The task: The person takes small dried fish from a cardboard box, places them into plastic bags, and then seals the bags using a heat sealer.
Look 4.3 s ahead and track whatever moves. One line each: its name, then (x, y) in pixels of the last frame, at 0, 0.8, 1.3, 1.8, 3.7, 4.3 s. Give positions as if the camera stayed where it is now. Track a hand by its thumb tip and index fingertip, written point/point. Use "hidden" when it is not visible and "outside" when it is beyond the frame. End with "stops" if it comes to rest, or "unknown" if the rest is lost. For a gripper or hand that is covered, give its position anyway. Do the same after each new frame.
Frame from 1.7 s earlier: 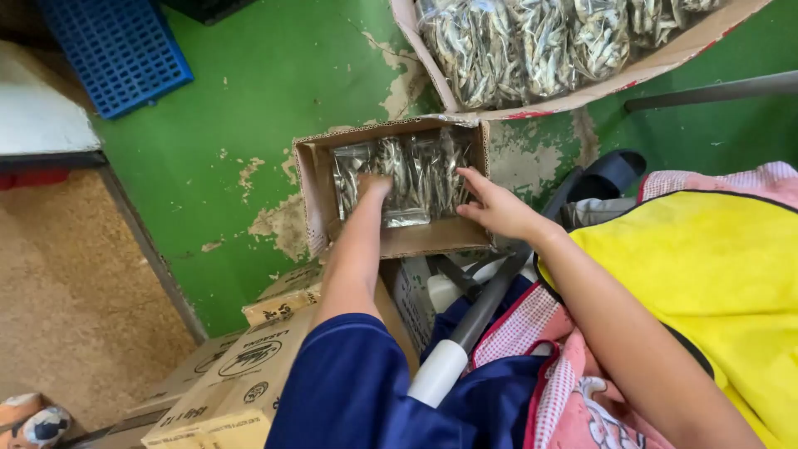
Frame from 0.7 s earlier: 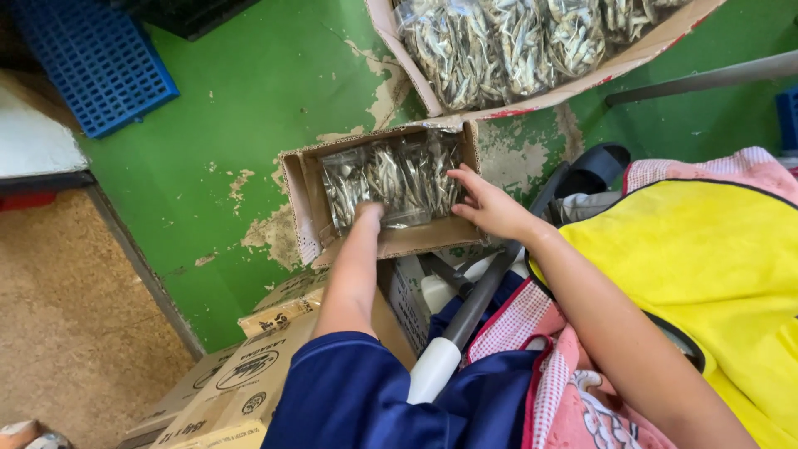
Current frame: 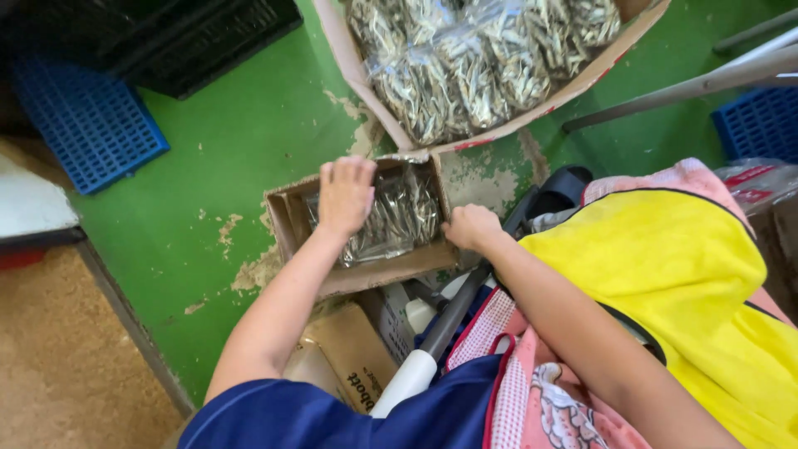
small open cardboard box: (362, 224) (337, 205) (323, 233) (407, 298) (591, 13) (591, 13)
left hand: (367, 190)/(370, 166) (310, 147)/(317, 150) (282, 149)/(283, 146) (277, 159)/(285, 135) unknown
right hand: (441, 225)/(461, 224) (425, 232)/(439, 249) (448, 259)/(470, 277) (670, 271)/(686, 318) outside outside

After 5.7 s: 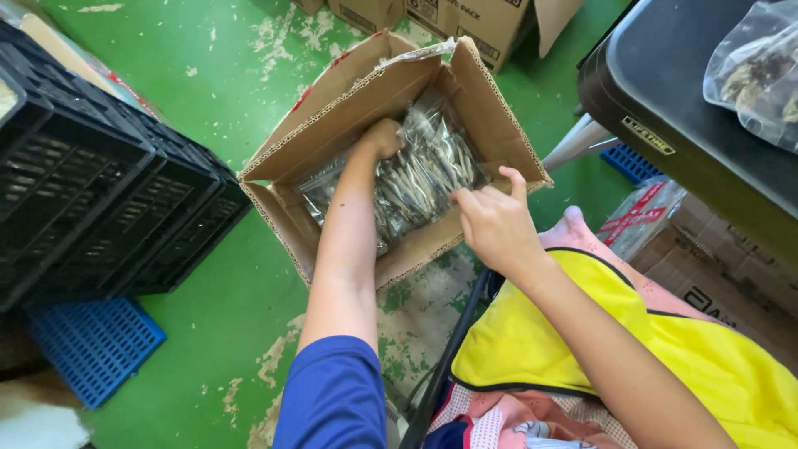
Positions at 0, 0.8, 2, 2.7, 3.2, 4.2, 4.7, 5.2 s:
bunch of clear dried fish bags: (418, 143) (790, 177) hidden hidden hidden hidden hidden hidden
clear zip bag of dried fish: hidden hidden hidden (373, 193) (458, 174) (679, 363) (671, 354) outside
left hand: (404, 146)/(403, 142) outside (373, 178)/(377, 164) (351, 176)/(307, 186) (448, 180)/(427, 197) (703, 330)/(697, 312) (697, 283)/(687, 291) outside
right hand: (465, 205)/(457, 203) (672, 283)/(680, 234) (446, 271)/(439, 229) (447, 248)/(448, 235) (515, 262)/(569, 162) (691, 350)/(744, 348) (709, 336)/(752, 351) outside

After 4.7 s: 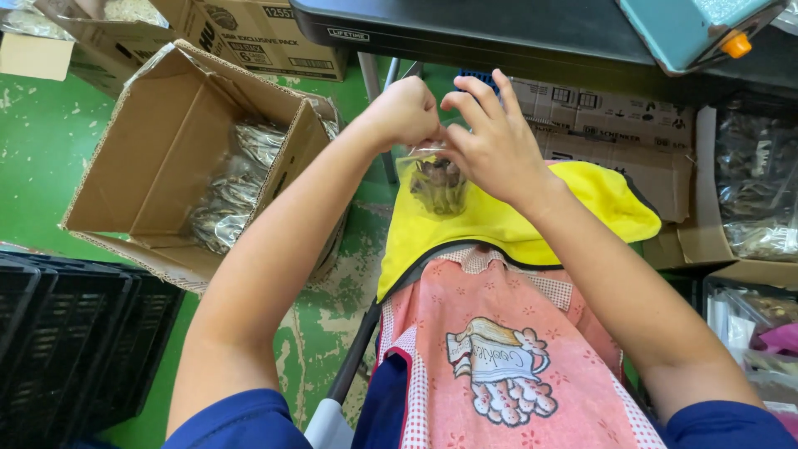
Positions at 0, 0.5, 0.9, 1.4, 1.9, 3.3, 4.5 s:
clear zip bag of dried fish: (436, 178) (499, 141) (555, 142) (464, 166) (449, 161) (442, 162) (444, 166)
yellow cloth with black trim: (505, 222) (505, 222) (514, 211) (471, 189) (453, 203) (456, 203) (460, 202)
left hand: (426, 121)/(424, 130) (491, 101)/(488, 110) (545, 100)/(537, 111) (456, 115)/(460, 116) (440, 112)/(448, 115) (444, 135)/(443, 134) (459, 120)/(458, 114)
right hand: (436, 147)/(460, 140) (541, 161)/(552, 130) (630, 208)/(645, 222) (496, 166)/(514, 143) (450, 133)/(461, 119) (456, 137)/(480, 113) (455, 132)/(447, 85)

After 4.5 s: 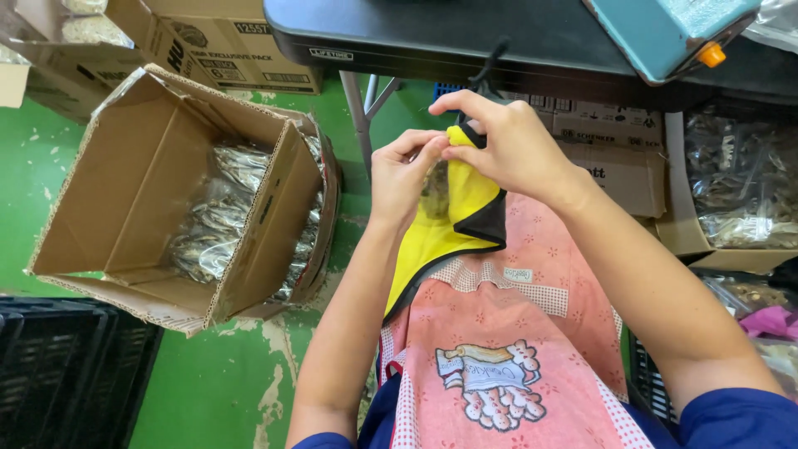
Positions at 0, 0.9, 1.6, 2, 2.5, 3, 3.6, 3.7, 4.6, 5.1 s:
clear zip bag of dried fish: (435, 185) (421, 224) (428, 215) (426, 209) (429, 201) (432, 179) (444, 182) (445, 182) (456, 181) (454, 181)
yellow cloth with black trim: (449, 215) (447, 241) (448, 208) (446, 218) (447, 221) (455, 225) (468, 222) (487, 212) (499, 228) (499, 228)
left hand: (448, 138)/(447, 133) (491, 145)/(492, 144) (448, 156)/(442, 141) (455, 161)/(445, 143) (452, 154)/(442, 140) (425, 146)/(415, 136) (427, 150)/(422, 141) (423, 150)/(422, 144) (434, 151)/(433, 144) (440, 163)/(434, 143)
right hand: (445, 151)/(435, 106) (433, 240)/(439, 222) (454, 138)/(489, 102) (459, 153)/(462, 117) (448, 152)/(445, 117) (488, 172)/(485, 140) (534, 178)/(538, 134) (575, 177)/(585, 131) (520, 127)/(522, 114) (488, 130)/(489, 94)

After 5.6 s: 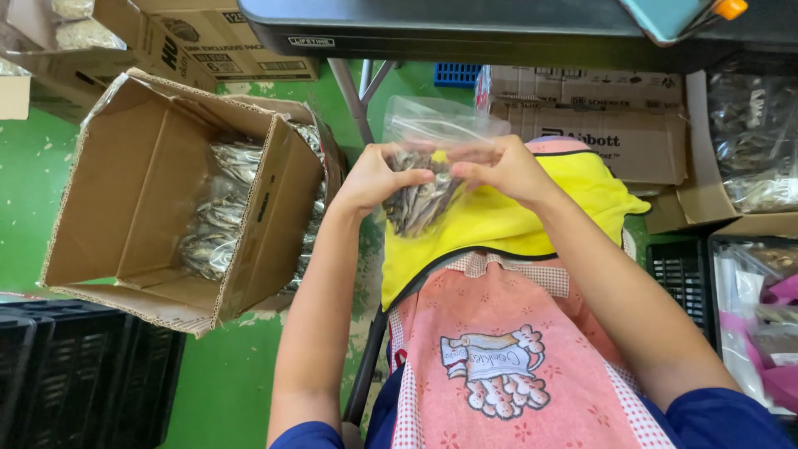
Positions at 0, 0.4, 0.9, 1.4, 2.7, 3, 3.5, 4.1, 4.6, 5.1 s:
clear zip bag of dried fish: (428, 175) (431, 207) (436, 199) (430, 197) (424, 194) (424, 194) (420, 197) (425, 189) (554, 35) outside
teal heat sealer: (676, 15) (676, 15) (676, 15) (676, 15) (676, 15) (676, 15) (676, 15) (676, 15) (676, 15) outside
left hand: (438, 179)/(431, 150) (434, 203)/(416, 158) (436, 248)/(450, 198) (428, 252)/(450, 191) (429, 248)/(449, 187) (428, 249)/(446, 187) (427, 249)/(445, 189) (439, 221)/(424, 177) (461, 99)/(452, 56) outside
right hand: (451, 169)/(448, 150) (465, 195)/(464, 200) (478, 206)/(474, 197) (478, 202)/(475, 198) (443, 173)/(447, 173) (428, 167)/(433, 167) (403, 162)/(411, 161) (445, 173)/(451, 172) outside outside

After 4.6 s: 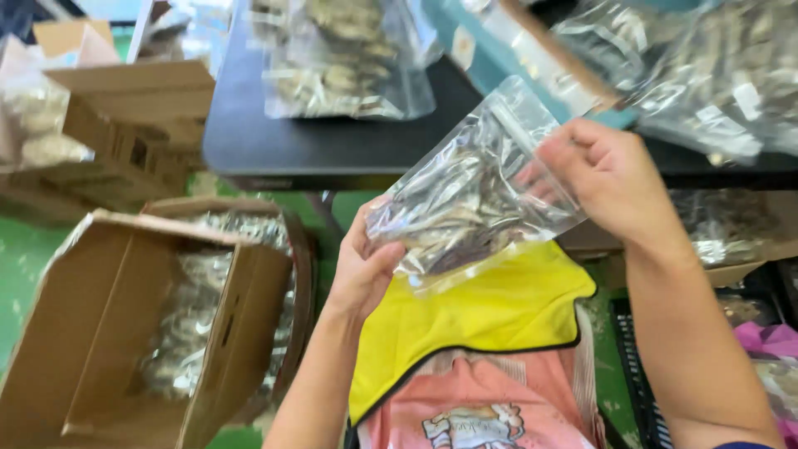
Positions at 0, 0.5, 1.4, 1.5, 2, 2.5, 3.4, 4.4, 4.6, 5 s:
clear zip bag of dried fish: (471, 193) (471, 115) (470, 109) (471, 111) (469, 112) (461, 114) (457, 116) outside outside outside
teal heat sealer: (524, 56) (540, 34) (523, 44) (523, 45) (521, 48) (522, 42) (530, 41) (550, 34) stops
left hand: (401, 247)/(393, 200) (424, 124)/(410, 99) (422, 113)/(408, 89) (422, 113)/(408, 89) (422, 116)/(407, 91) (418, 115)/(404, 90) (408, 127)/(398, 105) outside/(775, 66) (738, 157)/(717, 102) (491, 131)/(494, 96)
right hand: (540, 147)/(539, 167) outside (611, 34)/(563, 1) (612, 34)/(564, 1) (612, 37)/(565, 3) (615, 50)/(608, 87) (625, 42)/(602, 66) outside outside (491, 132)/(477, 117)

